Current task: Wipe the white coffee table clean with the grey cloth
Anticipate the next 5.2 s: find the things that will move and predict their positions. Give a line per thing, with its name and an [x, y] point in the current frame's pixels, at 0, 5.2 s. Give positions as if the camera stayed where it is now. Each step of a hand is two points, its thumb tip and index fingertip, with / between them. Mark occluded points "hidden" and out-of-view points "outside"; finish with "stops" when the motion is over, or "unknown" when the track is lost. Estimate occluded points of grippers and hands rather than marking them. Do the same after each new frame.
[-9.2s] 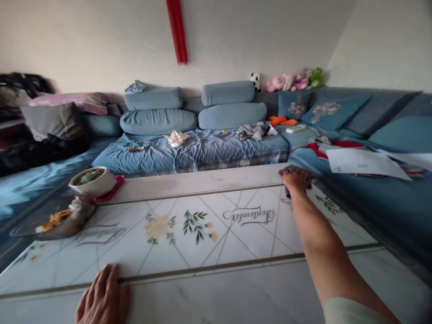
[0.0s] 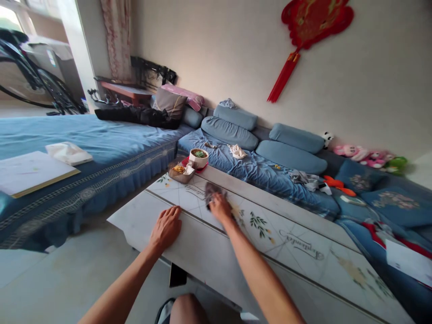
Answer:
grey cloth: [215, 195] outside
left hand: [175, 219]/[182, 211] [170, 215]/[174, 208]
right hand: [214, 204]/[214, 197] [383, 314]/[361, 301]

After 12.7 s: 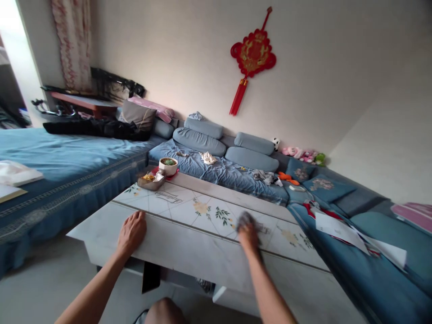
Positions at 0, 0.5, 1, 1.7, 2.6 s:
grey cloth: [247, 225] [213, 238] [241, 247] [281, 260] [229, 234]
right hand: [239, 223]/[236, 225] [209, 249]/[207, 238] unknown

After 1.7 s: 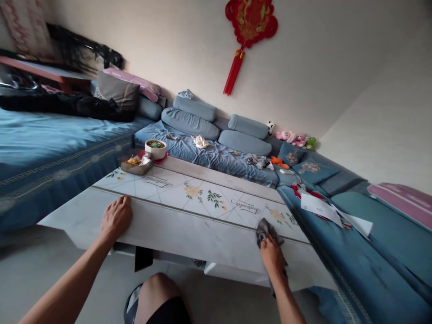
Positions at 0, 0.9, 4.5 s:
grey cloth: [267, 236] [219, 216] [155, 211]
left hand: [125, 208]/[129, 201] [125, 207]/[130, 203] [160, 210]/[164, 200]
right hand: [261, 239]/[258, 235] [208, 211]/[209, 213] [253, 239]/[253, 234]

